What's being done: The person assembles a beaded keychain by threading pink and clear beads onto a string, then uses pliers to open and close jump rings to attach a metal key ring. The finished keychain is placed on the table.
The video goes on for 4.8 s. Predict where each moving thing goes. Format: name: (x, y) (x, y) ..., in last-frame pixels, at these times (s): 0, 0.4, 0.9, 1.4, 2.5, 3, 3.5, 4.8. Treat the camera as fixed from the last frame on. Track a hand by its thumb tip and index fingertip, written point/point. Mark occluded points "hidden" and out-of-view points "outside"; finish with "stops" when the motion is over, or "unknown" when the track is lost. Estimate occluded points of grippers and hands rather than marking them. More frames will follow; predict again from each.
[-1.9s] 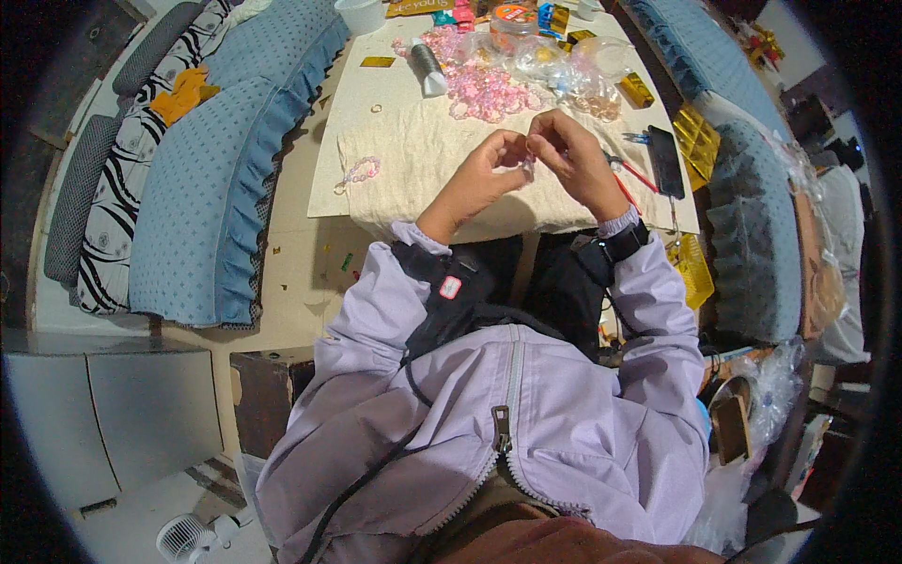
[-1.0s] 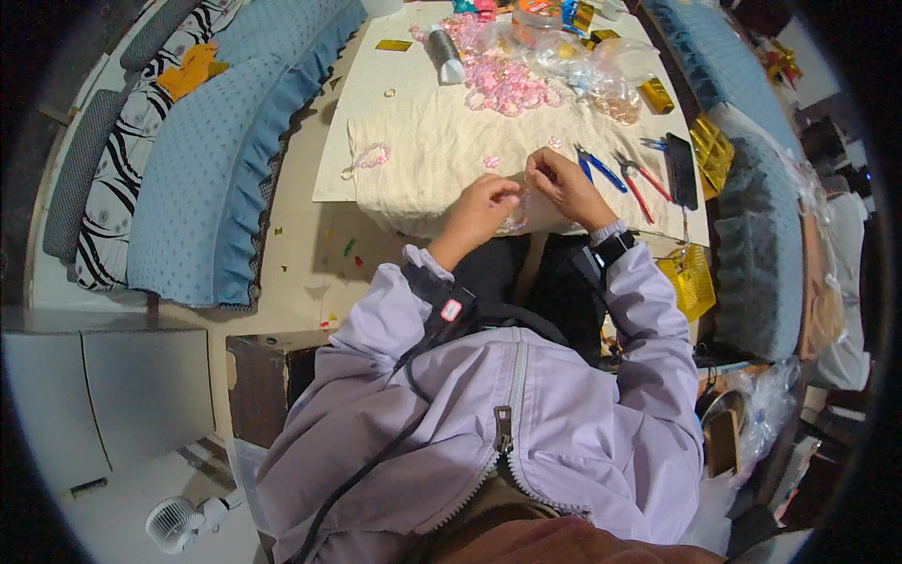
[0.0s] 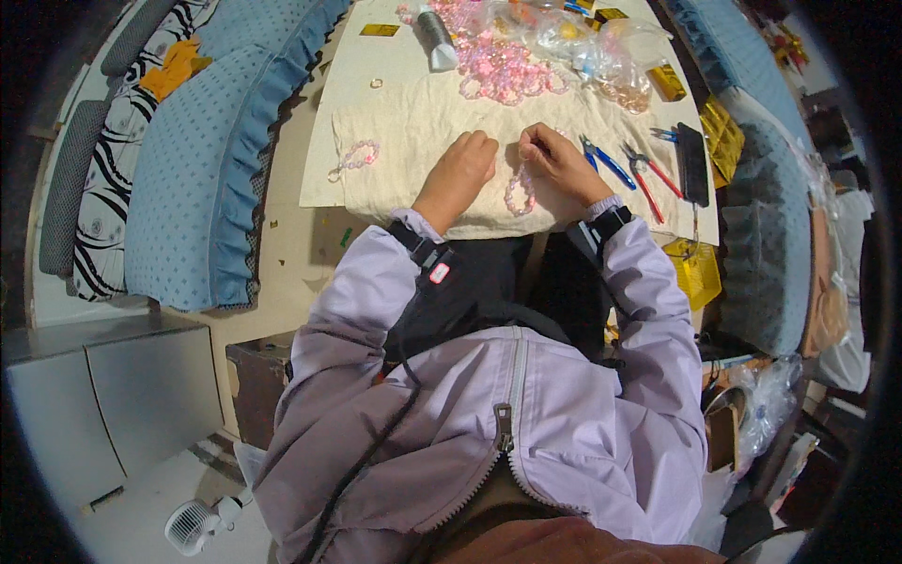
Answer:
pink beaded loop with key ring: (520, 192) (520, 191) (519, 191) (519, 190) (521, 188) (521, 182) (540, 164) (547, 166)
pink flower charm: (502, 154) (510, 154) (515, 155) (516, 154) hidden (522, 148) (534, 147) hidden
left hand: (491, 161)/(492, 151) (510, 154)/(507, 151) (515, 154)/(515, 153) (516, 152)/(513, 148) (518, 152)/(516, 146) (515, 141)/(522, 135) (529, 132)/(535, 131) (541, 143)/(540, 135)
right hand: (522, 147)/(524, 149) (521, 148)/(522, 148) (524, 148)/(525, 148) (526, 147)/(526, 150) (528, 143)/(529, 147) (531, 141)/(533, 142) (546, 139)/(550, 127) (553, 146)/(561, 133)

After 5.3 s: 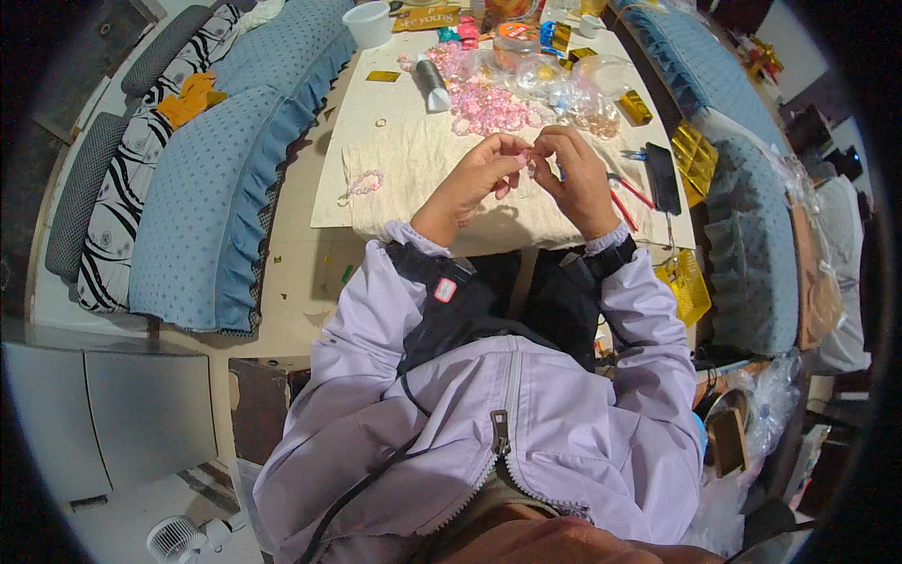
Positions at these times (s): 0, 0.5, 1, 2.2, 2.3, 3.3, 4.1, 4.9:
pink beaded loop with key ring: (528, 172) (527, 200) (526, 206) (514, 188) (515, 186) (513, 196) (512, 202) (520, 202)
pink flower charm: (523, 161) hidden hidden hidden hidden (509, 200) (511, 203) (520, 203)
red-handled pliers: (624, 189) (624, 189) (624, 189) (612, 184) (613, 184) (569, 197) stops
left hand: (525, 157)/(527, 151) (517, 156)/(526, 167) (518, 174)/(518, 183) (512, 182)/(513, 182) (511, 181)/(512, 182) (512, 185)/(510, 190) (515, 188)/(513, 188) (517, 188)/(517, 183)
right hand: (533, 162)/(539, 146) (530, 166)/(536, 152) (530, 187)/(534, 171) (593, 188)/(608, 162) (607, 198)/(625, 169) (586, 224)/(586, 182) stops

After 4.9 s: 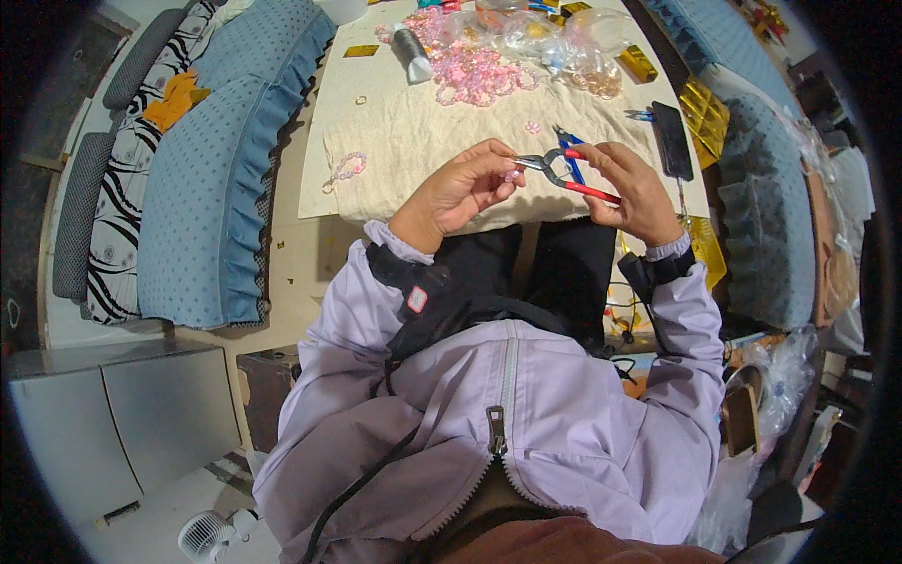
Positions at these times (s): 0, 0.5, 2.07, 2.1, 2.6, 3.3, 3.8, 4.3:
red-handled pliers: (567, 172) (568, 173) (578, 176) (577, 176) (574, 171) (575, 172) (598, 150) (616, 144)
left hand: (507, 161)/(507, 155) (511, 169)/(511, 163) (518, 173)/(517, 173) (517, 173)/(517, 173) (510, 165)/(513, 167) (515, 164)/(509, 169) (505, 149)/(515, 157) (506, 147)/(520, 157)
right hand: (591, 199)/(580, 147) (590, 201)/(580, 147) (582, 199)/(574, 147) (582, 199)/(574, 147) (581, 197)/(575, 150) (580, 198)/(574, 150) (596, 168)/(596, 136) (609, 149)/(614, 131)

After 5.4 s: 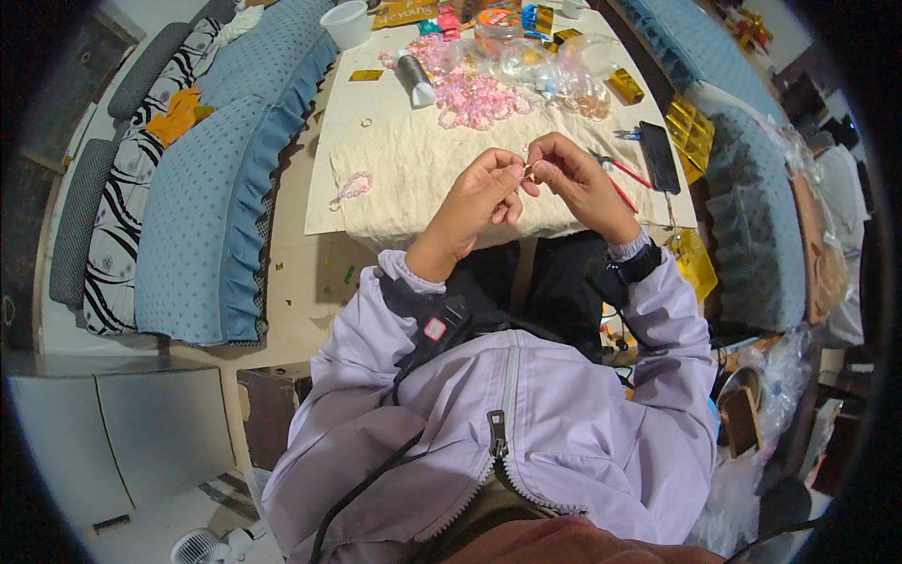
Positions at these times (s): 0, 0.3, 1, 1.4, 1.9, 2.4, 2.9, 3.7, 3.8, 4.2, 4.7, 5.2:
pink beaded loop with key ring: (527, 173) (526, 169) (532, 178) (529, 172) (531, 161) (535, 147) stops
pink flower charm: (506, 173) (505, 171) (510, 168) (513, 173) (528, 159) (532, 142) stops
left hand: (514, 164)/(524, 171) (517, 171)/(522, 167) (515, 170)/(504, 145) (515, 173)/(512, 151) (505, 172)/(510, 158) (507, 165)/(513, 139) (541, 170)/(540, 135) (523, 165)/(524, 127) (525, 158)/(523, 117) (539, 141)/(535, 125) (540, 148)/(537, 131) (532, 168)/(538, 140)
right hand: (534, 166)/(531, 164) (536, 161)/(536, 161) (544, 153)/(544, 152) (543, 150)/(546, 145) (546, 139)/(548, 132) (547, 120)/(550, 120) (546, 108)/(551, 111) (553, 107)/(558, 110) stops

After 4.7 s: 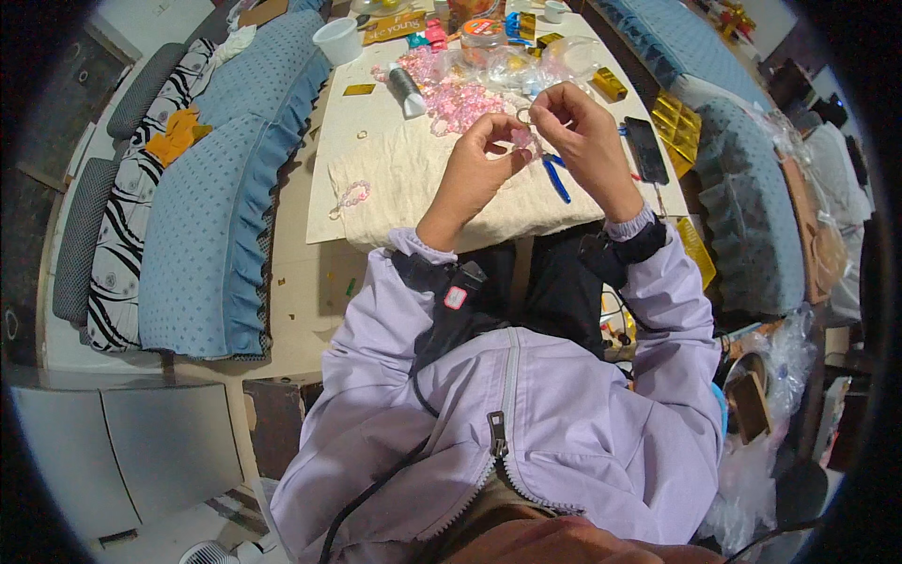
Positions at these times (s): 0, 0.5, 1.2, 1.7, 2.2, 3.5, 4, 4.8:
pink beaded loop with key ring: (526, 145) (525, 145) (528, 158) (524, 171) (520, 170) (507, 191) stops
pink flower charm: (520, 138) (519, 138) (512, 140) (512, 156) (504, 151) hidden hidden hidden
left hand: (527, 146)/(523, 130) (521, 167)/(524, 139) (526, 147)/(515, 132) (513, 151)/(517, 146) (515, 154)/(515, 151) (502, 175)/(506, 171) (504, 184)/(510, 190) (504, 178)/(517, 173)
right hand: (533, 110)/(540, 113) (535, 110)/(542, 110) (534, 118)/(539, 119) (531, 135)/(531, 139) (529, 139)/(524, 142) (513, 180)/(520, 171) (515, 188)/(518, 172) (522, 181)/(518, 167)

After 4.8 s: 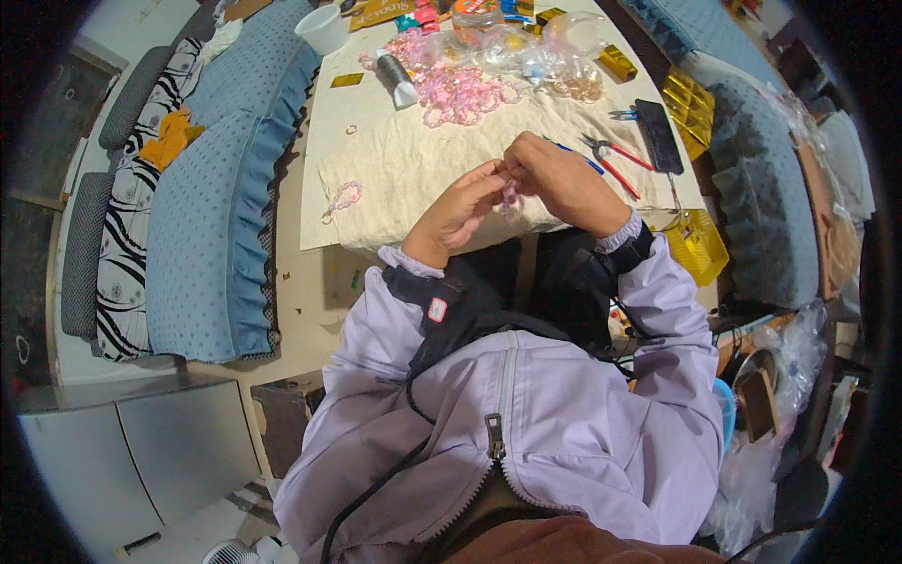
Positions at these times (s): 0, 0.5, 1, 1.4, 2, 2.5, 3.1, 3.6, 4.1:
pink beaded loop with key ring: (510, 197) (490, 207) (495, 204) (489, 198) (497, 171) (497, 172) (484, 211) stops
red-handled pliers: (609, 155) (609, 155) (611, 155) (623, 147) (528, 197) (530, 197) (525, 199) (531, 200) (541, 200)
left hand: (503, 175)/(518, 168) (494, 167)/(503, 171) (483, 158)/(496, 165) (484, 159)/(495, 158) (493, 159)/(499, 154) (495, 160)/(501, 153) (494, 162)/(504, 156) stops
right hand: (523, 180)/(518, 165) (560, 153)/(564, 132) (620, 176)/(636, 157) (626, 167)/(617, 145) (567, 216)/(553, 184) (569, 216)/(553, 189) (574, 206)/(545, 203) (565, 209)/(547, 199) (577, 211)/(555, 188)

